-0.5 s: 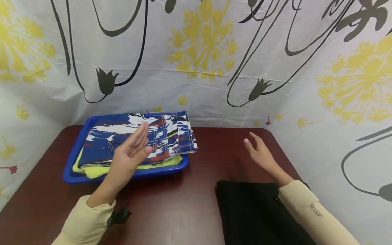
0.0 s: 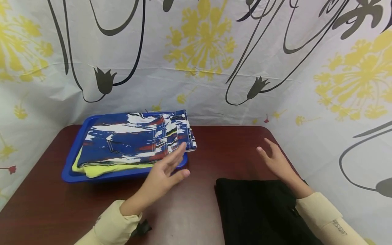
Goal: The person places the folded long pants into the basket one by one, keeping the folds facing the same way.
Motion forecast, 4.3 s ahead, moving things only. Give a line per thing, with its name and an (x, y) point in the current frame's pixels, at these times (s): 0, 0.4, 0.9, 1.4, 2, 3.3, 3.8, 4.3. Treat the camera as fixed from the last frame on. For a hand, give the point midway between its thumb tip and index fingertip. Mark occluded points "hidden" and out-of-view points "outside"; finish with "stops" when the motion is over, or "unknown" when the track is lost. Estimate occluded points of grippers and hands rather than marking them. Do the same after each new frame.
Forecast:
left hand: (191, 156) (203, 171) (223, 199) (227, 215) (226, 219) (232, 218) (235, 217) (236, 218)
right hand: (265, 142) (277, 157) (288, 173) (298, 182) (305, 187) (306, 191) (307, 194) (308, 199)

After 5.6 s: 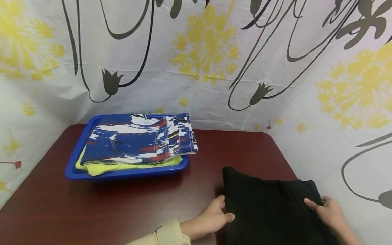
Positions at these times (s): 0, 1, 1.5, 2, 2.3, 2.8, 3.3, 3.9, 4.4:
folded black pants: (277, 212) (270, 181) (254, 166) (230, 150) (212, 140) (184, 133) (165, 132) (154, 132) (147, 129)
left hand: (233, 205) (223, 161) (206, 148) (183, 133) (164, 123) (134, 116) (115, 114) (108, 112) (103, 111)
right hand: (314, 198) (308, 168) (294, 149) (272, 133) (257, 123) (229, 114) (210, 113) (202, 114) (197, 113)

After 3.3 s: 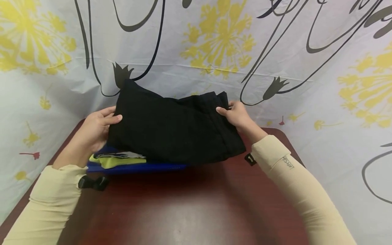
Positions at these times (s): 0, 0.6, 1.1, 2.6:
folded black pants: (175, 128) (164, 128) (157, 125) (157, 130)
left hand: (126, 109) (119, 108) (114, 106) (110, 120)
right hand: (222, 109) (213, 109) (208, 109) (205, 113)

